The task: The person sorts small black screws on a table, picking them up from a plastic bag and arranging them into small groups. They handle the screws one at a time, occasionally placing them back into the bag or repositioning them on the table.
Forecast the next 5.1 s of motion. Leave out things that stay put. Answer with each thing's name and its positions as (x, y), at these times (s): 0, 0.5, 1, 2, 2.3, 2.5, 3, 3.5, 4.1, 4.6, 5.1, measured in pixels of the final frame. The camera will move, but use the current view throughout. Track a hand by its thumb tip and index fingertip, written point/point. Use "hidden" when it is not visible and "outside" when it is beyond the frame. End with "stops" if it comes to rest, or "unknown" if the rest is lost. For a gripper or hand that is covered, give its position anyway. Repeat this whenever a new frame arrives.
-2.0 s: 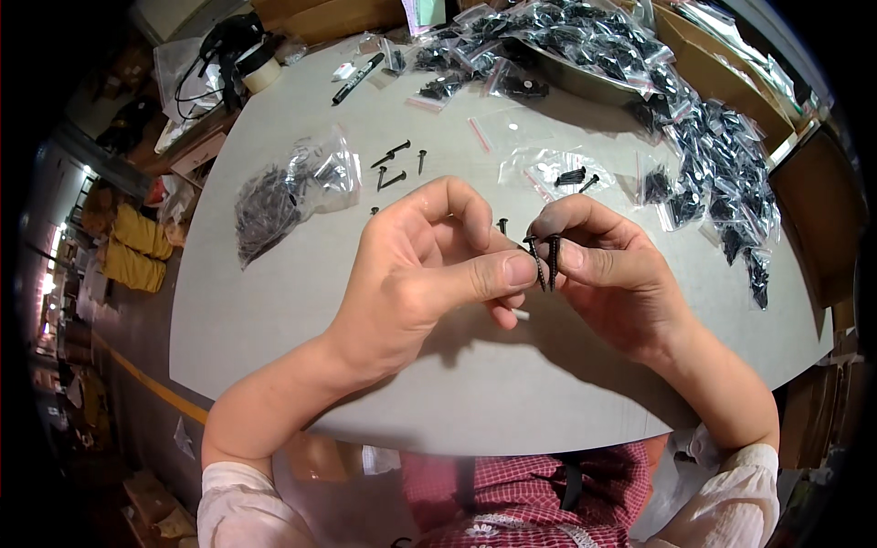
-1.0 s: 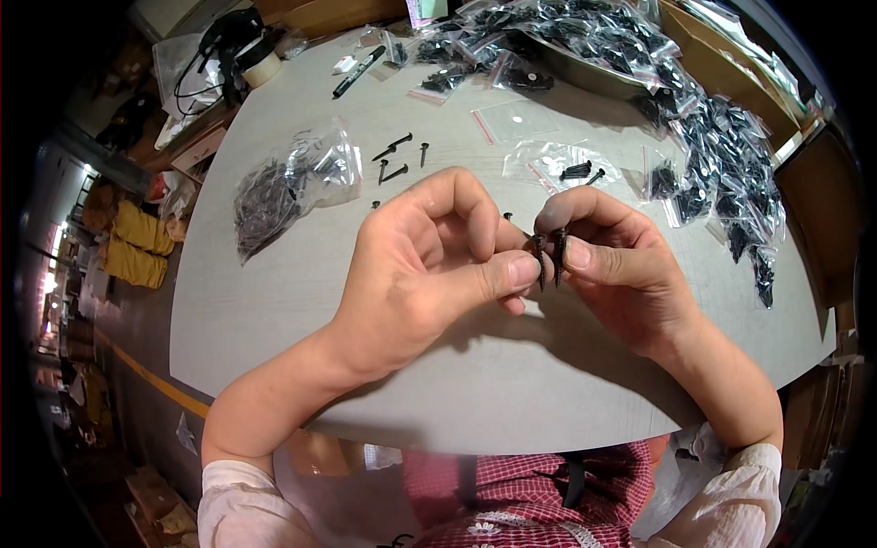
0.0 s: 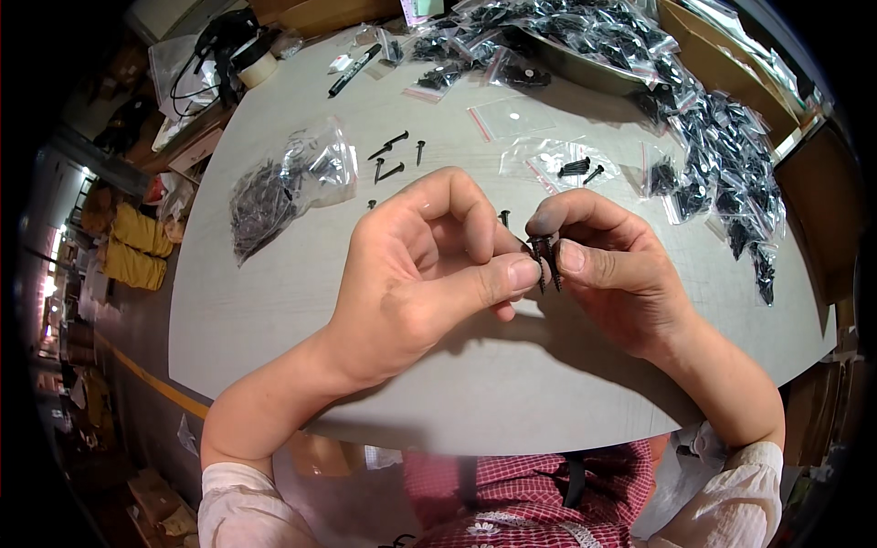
black screw: (554, 262) (551, 263) (548, 268) (551, 271) (559, 278) (560, 280) (561, 280) (561, 281) (537, 244) (556, 214) (556, 214)
left hand: (528, 268)/(483, 253) (532, 274)/(485, 256) (532, 274)/(485, 257) (516, 289)/(496, 268) (506, 287)/(489, 257) (504, 289)/(487, 259) (505, 292)/(484, 260) (505, 289)/(485, 263) (504, 256)/(498, 244) (398, 138)/(415, 133) (416, 159)/(427, 149)
right hand: (576, 255)/(538, 222) (574, 256)/(547, 223) (570, 261)/(551, 231) (561, 279)/(559, 211) (564, 290)/(573, 213) (565, 291)/(578, 215) (569, 294)/(579, 212) (568, 296)/(578, 215) (551, 245)/(540, 232) (620, 165)/(604, 137) (617, 210)/(596, 187)

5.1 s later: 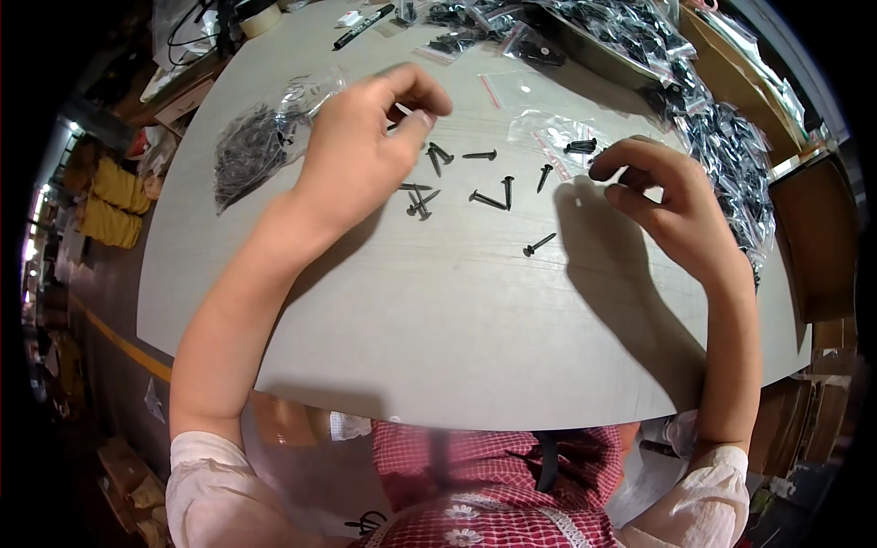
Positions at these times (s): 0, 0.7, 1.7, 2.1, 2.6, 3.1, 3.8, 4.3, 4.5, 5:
black screw: (540, 245) (540, 245) (553, 212) (558, 197) (550, 196) (550, 196) hidden hidden hidden hidden
black screw: (544, 177) (597, 173) (576, 186) (565, 192) (565, 192) (565, 192) hidden hidden hidden hidden
black screw: (507, 192) (507, 192) (507, 192) (490, 196) (472, 190) (468, 159) (448, 129) (434, 110) (423, 108) (456, 155)
black screw: (486, 200) (486, 200) (486, 200) (486, 200) (486, 200) (486, 200) (486, 200) (486, 200) (468, 187) (620, 174)
left hand: (422, 116)/(435, 107) (470, 165)/(489, 152) (479, 181)/(512, 159) (464, 187)/(481, 182) (448, 178)/(460, 175) (436, 151)/(465, 148) (433, 112)/(431, 96) (419, 92)/(432, 86) (414, 84)/(443, 74) (463, 127)/(460, 119)
right hand: (619, 195)/(600, 170) (620, 168)/(609, 158) (569, 195)/(561, 168) (597, 197)/(569, 161) (646, 147)/(629, 122) (619, 163)/(605, 140) (595, 184)/(601, 166) (529, 208)/(522, 172) (494, 205)/(498, 190) (633, 181)/(642, 174)

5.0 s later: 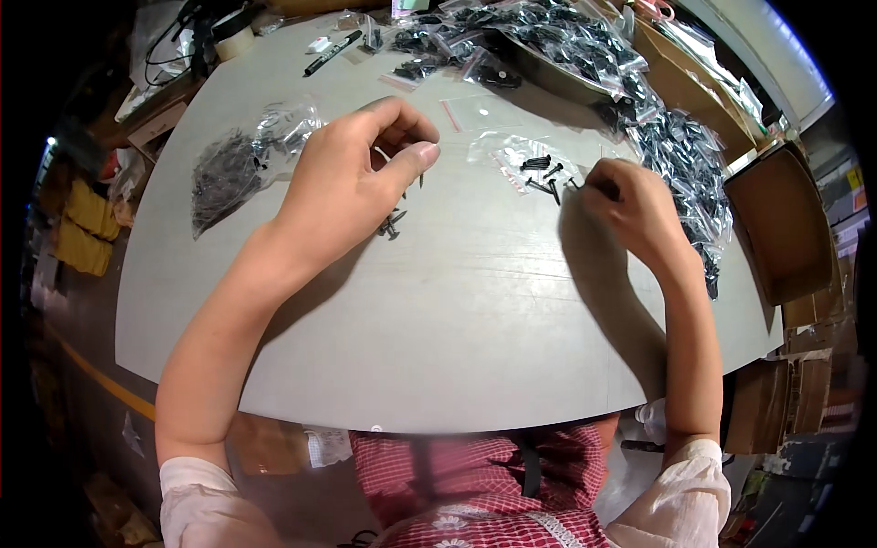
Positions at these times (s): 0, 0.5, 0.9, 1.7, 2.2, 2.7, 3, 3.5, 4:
black screw: (421, 177) (424, 188) (427, 182) (391, 118) (426, 165) hidden hidden hidden hidden
left hand: (428, 150)/(424, 142) (432, 163)/(425, 152) (433, 160)/(427, 134) (389, 87)/(388, 69) (446, 133)/(423, 107) (393, 192)/(379, 185) (390, 211)/(375, 199) (375, 207)/(376, 194) (375, 211)/(368, 192)
right hand: (587, 190)/(596, 184) (567, 189)/(581, 180) (552, 191)/(561, 163) (555, 184)/(550, 149) (530, 232)/(515, 180) (527, 246)/(507, 219) stops

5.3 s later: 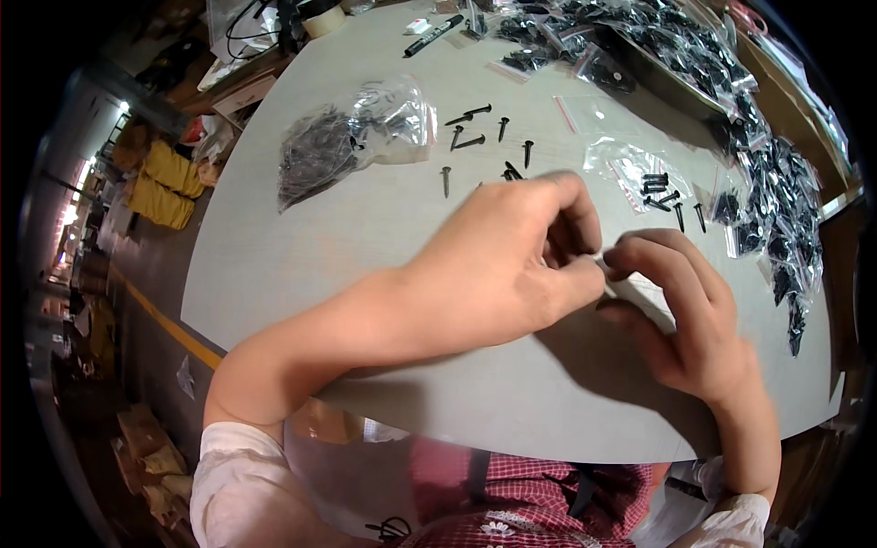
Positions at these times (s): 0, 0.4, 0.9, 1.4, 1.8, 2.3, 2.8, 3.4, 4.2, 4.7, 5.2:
black screw: (602, 260) (612, 267) (623, 255) (636, 239) (636, 243) (628, 257) (619, 258) (621, 261) (578, 305) hidden hidden
black screw: hidden hidden hidden hidden (617, 244) (615, 263) (611, 274) (610, 278) (577, 312) (557, 332) (524, 327)
left hand: (582, 272)/(581, 253) (607, 279)/(591, 277) (545, 216)/(569, 223) (557, 172)/(533, 135) (610, 253)/(602, 226) (614, 281)/(607, 243) (612, 273)/(607, 241) (614, 270)/(607, 240) (572, 293)/(577, 272) (554, 326)/(556, 302) (527, 309)/(525, 282)
right hand: (614, 315)/(615, 254) (630, 293)/(630, 255) (635, 262)/(628, 249) (654, 247)/(649, 230) (646, 266)/(637, 235) (638, 270)/(642, 224) (633, 267)/(623, 221) (639, 261)/(623, 237) (586, 325)/(594, 306) (543, 456)/(548, 445) (517, 457)/(523, 460)

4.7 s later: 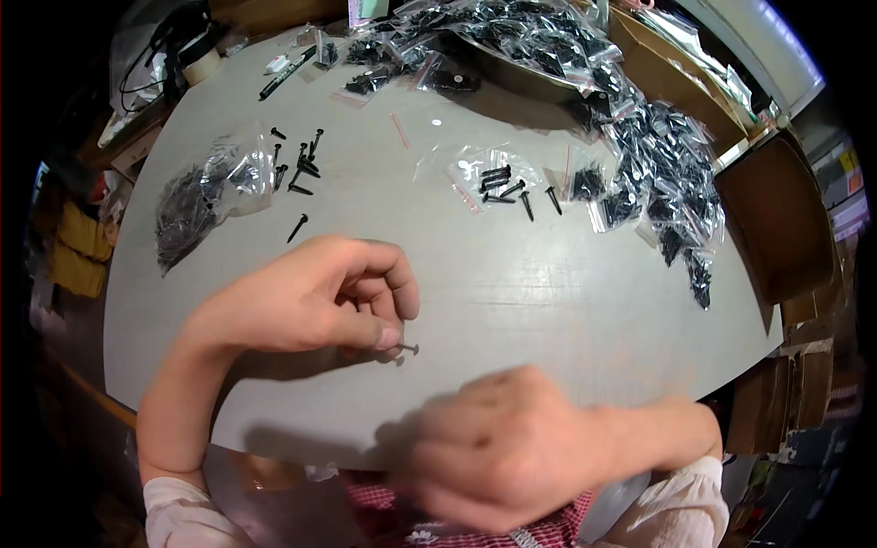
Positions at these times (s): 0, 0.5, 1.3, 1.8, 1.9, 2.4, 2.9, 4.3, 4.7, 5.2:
clear plastic bag of screws: (212, 193) (212, 193) (212, 193) (212, 193) (212, 193) (191, 196) (127, 232) (142, 240) stops
black screw: hidden hidden (453, 288) (502, 294) (499, 304) hidden hidden hidden (380, 222) (373, 243)
black screw: (406, 348) (373, 349) (438, 291) hidden hidden hidden hidden hidden hidden hidden
black screw: hidden hidden hidden hidden hidden (193, 145) (193, 145) (193, 145) (193, 145) (244, 149)
left hand: (398, 343)/(403, 319) (369, 332)/(368, 306) (430, 283)/(421, 243) (330, 174)/(334, 113) (280, 165)/(271, 113) (186, 186)/(191, 186) (119, 199)/(122, 200) (213, 332)/(218, 305) (273, 319)/(280, 287) (294, 201)/(294, 183)
right hand: (415, 468)/(421, 457) (407, 471)/(416, 473) (456, 312)/(462, 287) (496, 310)/(504, 291) (498, 316)/(505, 297) (447, 314)/(449, 298) (353, 294)/(359, 282) (366, 245)/(372, 234) (384, 235)/(371, 217) (376, 257)/(364, 236)

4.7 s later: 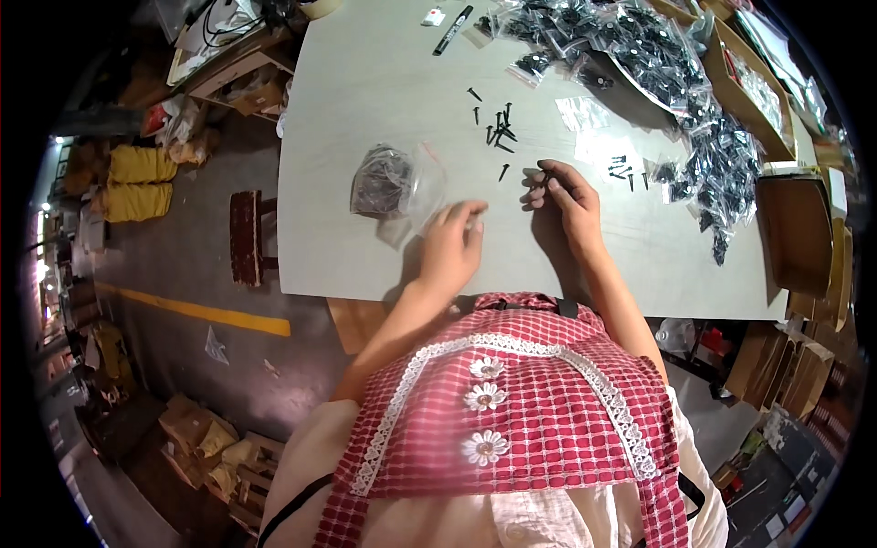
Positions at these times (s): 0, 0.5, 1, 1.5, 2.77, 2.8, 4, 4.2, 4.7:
black screw: (545, 170) (540, 182) (541, 182) (544, 178) (557, 214) (557, 214) (544, 219) (548, 222) (551, 223)
black screw: (488, 134) (487, 131) (535, 117) (549, 128) (621, 186) (623, 185) (580, 201) (588, 205) (592, 205)
left hand: (478, 225)/(482, 205) (480, 142)/(475, 128) (492, 144)/(498, 126) (500, 153)/(481, 111) (542, 214)/(529, 119) (544, 217)/(531, 120) (534, 212)/(534, 212) (537, 211)/(538, 222) (539, 213)/(542, 226)
right hand: (549, 180)/(538, 165) (542, 192)/(533, 175) (542, 191)/(533, 177) (542, 190)/(536, 171) (563, 223)/(559, 199) (563, 224)/(559, 202) (550, 224)/(550, 205) (556, 223)/(552, 210) (560, 217)/(556, 209)

